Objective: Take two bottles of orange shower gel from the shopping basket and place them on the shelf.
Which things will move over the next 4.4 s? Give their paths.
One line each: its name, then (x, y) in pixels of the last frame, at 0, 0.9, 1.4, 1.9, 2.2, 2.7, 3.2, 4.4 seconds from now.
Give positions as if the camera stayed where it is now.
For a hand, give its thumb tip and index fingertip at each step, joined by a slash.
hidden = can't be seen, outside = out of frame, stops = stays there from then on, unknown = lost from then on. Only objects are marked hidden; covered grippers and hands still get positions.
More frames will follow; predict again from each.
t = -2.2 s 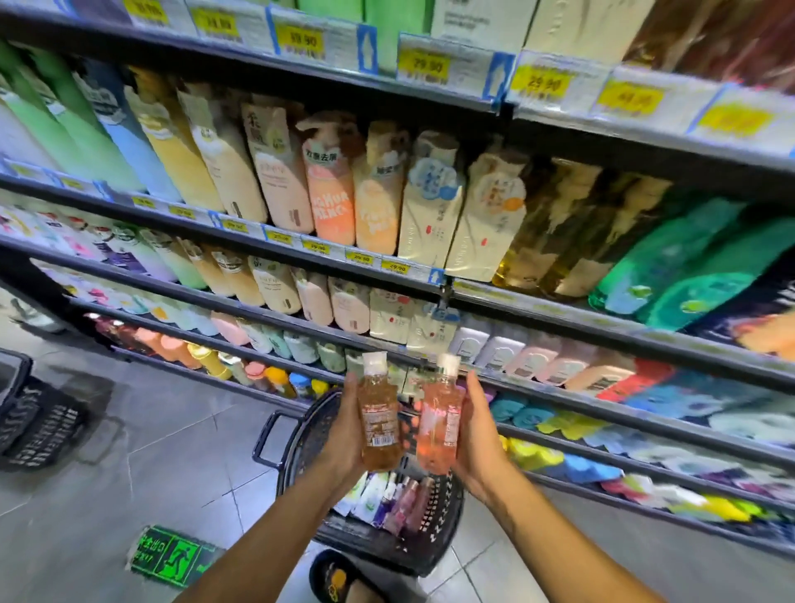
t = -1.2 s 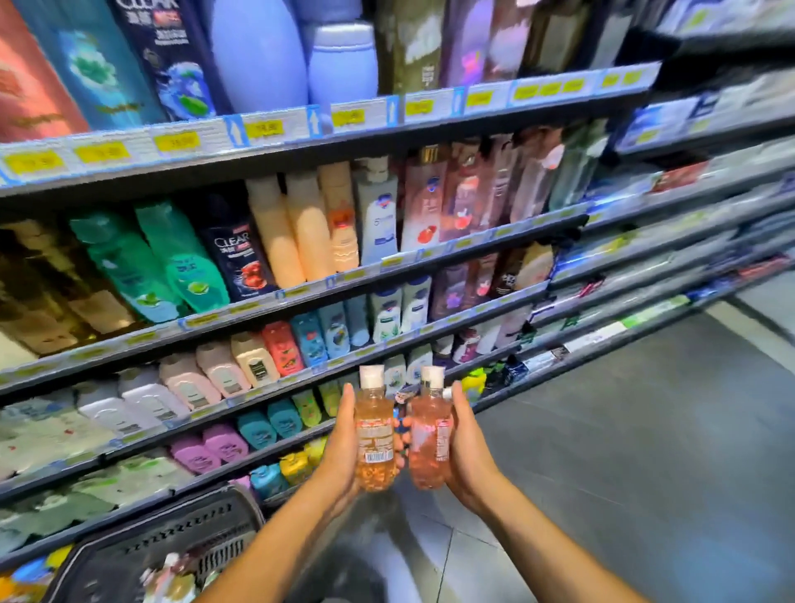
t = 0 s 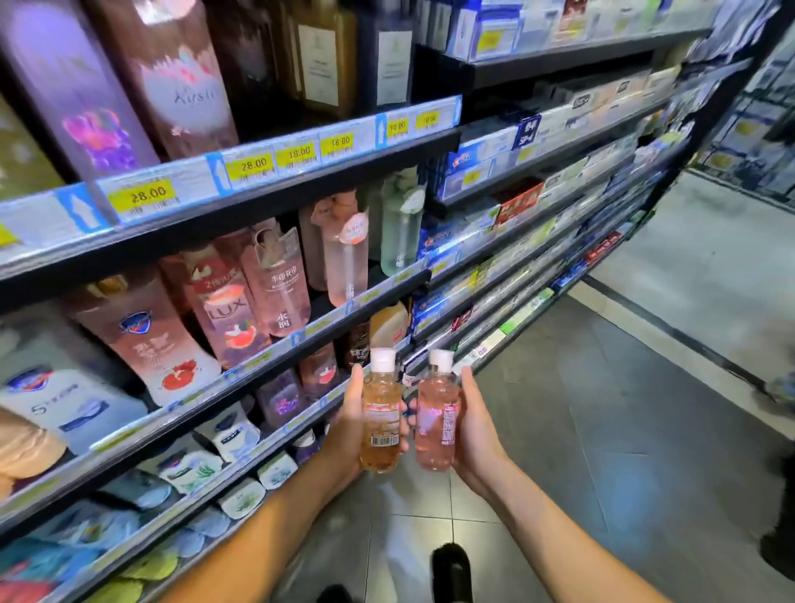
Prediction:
orange shower gel bottle with white cap: (381, 415) (379, 304) (319, 156) (248, 122) (236, 127) stops
pink shower gel bottle with white cap: (436, 415) (419, 279) (409, 115) (311, 12) (295, 62) (293, 65) (282, 68) (262, 60)
left hand: (363, 367)/(406, 412) (323, 261)/(389, 282) (245, 78)/(334, 137) (149, 32)/(276, 95) (134, 42)/(258, 101) (141, 40)/(260, 109) (133, 38)/(261, 113) (141, 38)/(254, 111)
right hand: (459, 367)/(407, 403) (411, 226)/(380, 275) (414, 77)/(366, 99) (308, 4)/outside (285, 57)/(268, 48) (287, 85)/(283, 36) (288, 82)/(272, 33) (304, 142)/(271, 101)

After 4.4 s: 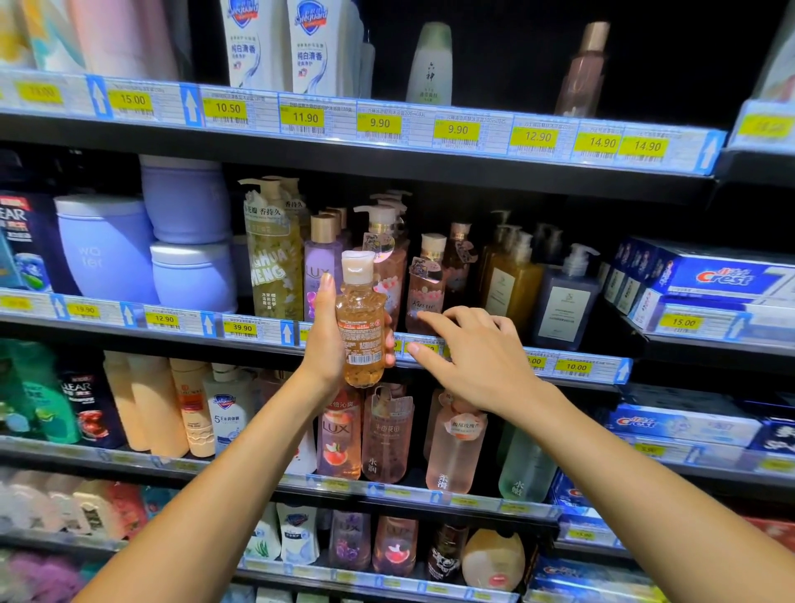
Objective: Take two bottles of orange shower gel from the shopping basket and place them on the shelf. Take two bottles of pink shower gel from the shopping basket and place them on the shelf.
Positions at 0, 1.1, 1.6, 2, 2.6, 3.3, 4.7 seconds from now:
orange shower gel bottle with white cap: (360, 323) (441, 325) (490, 286) (480, 294) (477, 294) (477, 294) hidden
left hand: (334, 272)/(389, 315) (399, 297)/(457, 304) (445, 358)/(434, 309) (411, 399)/(414, 335) (410, 399)/(415, 335) (410, 398)/(413, 336) outside
right hand: (417, 343)/(422, 309) (433, 363)/(444, 306) (475, 321)/(485, 274) (461, 323)/(489, 307) (469, 358)/(474, 333) (461, 345)/(469, 322) outside

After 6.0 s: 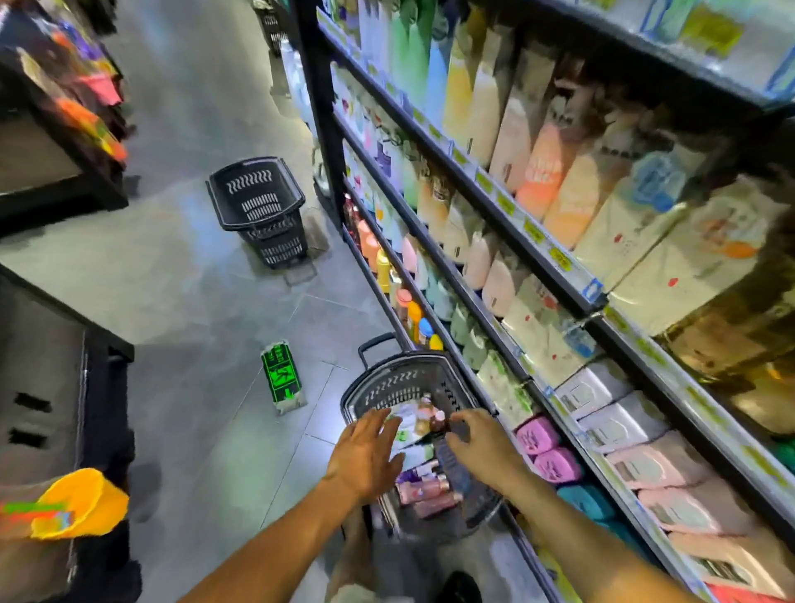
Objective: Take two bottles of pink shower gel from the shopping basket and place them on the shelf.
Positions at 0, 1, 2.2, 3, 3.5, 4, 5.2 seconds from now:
orange shower gel bottle with white cap: (424, 416) (424, 416) (393, 416) (388, 402) (384, 356) (421, 378) outside
pink shower gel bottle with white cap: (439, 423) (439, 423) (436, 424) (437, 425) (431, 385) (476, 411) outside
left hand: (402, 457)/(397, 424) (414, 431)/(405, 418) (399, 418)/(393, 410) (395, 400)/(389, 394) (396, 357)/(392, 358) (443, 369)/(443, 375) outside
right hand: (448, 432)/(452, 423) (436, 450)/(441, 445) (427, 429)/(432, 431) (423, 419)/(431, 421) (426, 384)/(440, 377) (481, 383)/(485, 389) unknown

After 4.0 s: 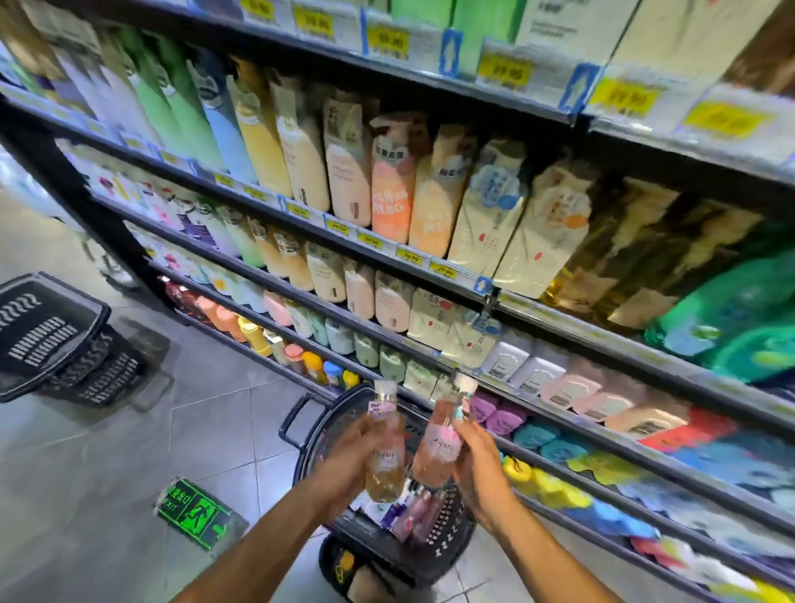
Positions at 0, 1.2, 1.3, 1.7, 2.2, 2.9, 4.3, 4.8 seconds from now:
orange shower gel bottle with white cap: (385, 445) outside outside outside outside outside hidden hidden
pink shower gel bottle with white cap: (442, 436) outside outside outside outside outside hidden hidden
left hand: (402, 426)/(398, 424) outside outside outside outside outside unknown
right hand: (444, 419)/(439, 413) outside outside outside outside outside unknown

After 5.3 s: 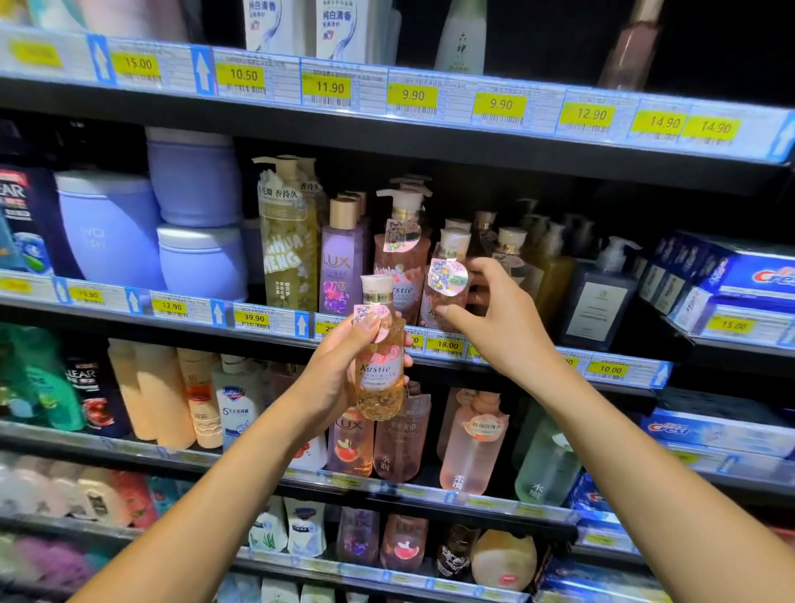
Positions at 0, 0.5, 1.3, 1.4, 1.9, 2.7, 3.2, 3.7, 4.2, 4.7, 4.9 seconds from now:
orange shower gel bottle with white cap: (379, 352) (400, 360) (478, 340) (498, 315) (524, 280) (500, 290) (500, 290) (500, 290) (500, 290) hidden hidden
left hand: (381, 319)/(398, 325) (405, 326)/(422, 325) (443, 310)/(461, 297) (427, 320)/(443, 303) (425, 372)/(436, 321) (425, 377)/(432, 324) (427, 376)/(435, 323) (435, 377)/(439, 323) (344, 412)/(341, 358) outside outside
right hand: (439, 307)/(460, 263) (452, 342)/(464, 300) (483, 360)/(502, 290) (507, 329)/(529, 264) (528, 295)/(548, 250) (517, 326)/(539, 298) (496, 365)/(501, 332) (491, 364)/(499, 328) (395, 399)/(401, 362) outside/(89, 573) outside

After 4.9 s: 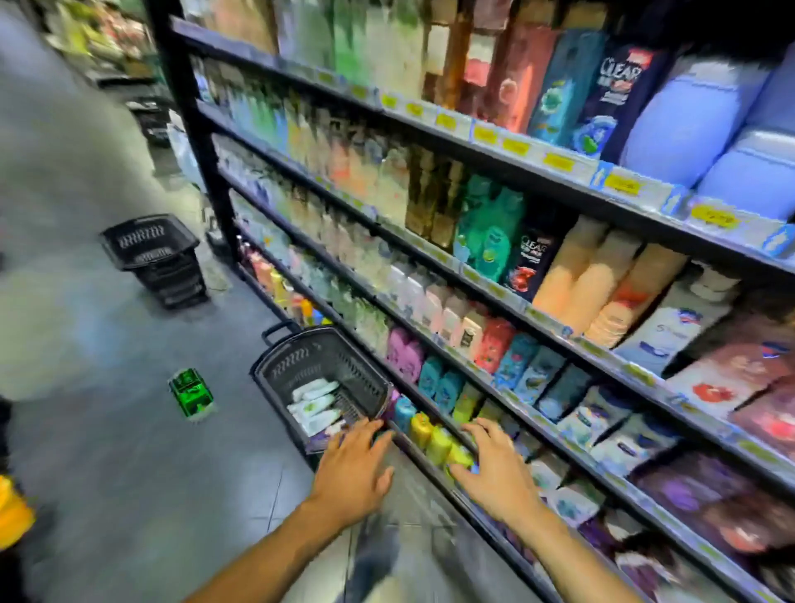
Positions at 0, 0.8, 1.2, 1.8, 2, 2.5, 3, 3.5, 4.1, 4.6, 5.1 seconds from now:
slim pink LUX bottle with gold cap: hidden (333, 439) (333, 439) (333, 439) (333, 439) (333, 439) (334, 441) (330, 422) (307, 398) (306, 396) (289, 341)
slim pink LUX bottle with gold cap: hidden hidden (349, 450) (349, 450) (349, 450) (349, 450) (349, 450) (349, 450) (349, 449) (348, 442) (318, 369)
left hand: (389, 479)/(387, 444) (238, 459)/(236, 454) (254, 370)/(254, 356) (272, 324)/(283, 317) (284, 337)/(294, 329) (308, 393)/(315, 387) (313, 377)/(316, 392) (313, 384)/(318, 399) (310, 379)/(317, 393) (308, 375)/(316, 391) (288, 322)/(296, 335)
right hand: (449, 460)/(460, 429) (284, 426)/(290, 419) (298, 355)/(301, 349) (317, 336)/(322, 338) (322, 353)/(322, 355) (325, 415)/(331, 420) (330, 432)/(330, 441) (322, 420)/(329, 424) (338, 434)/(344, 443) (333, 434)/(335, 436) (305, 352)/(308, 357)

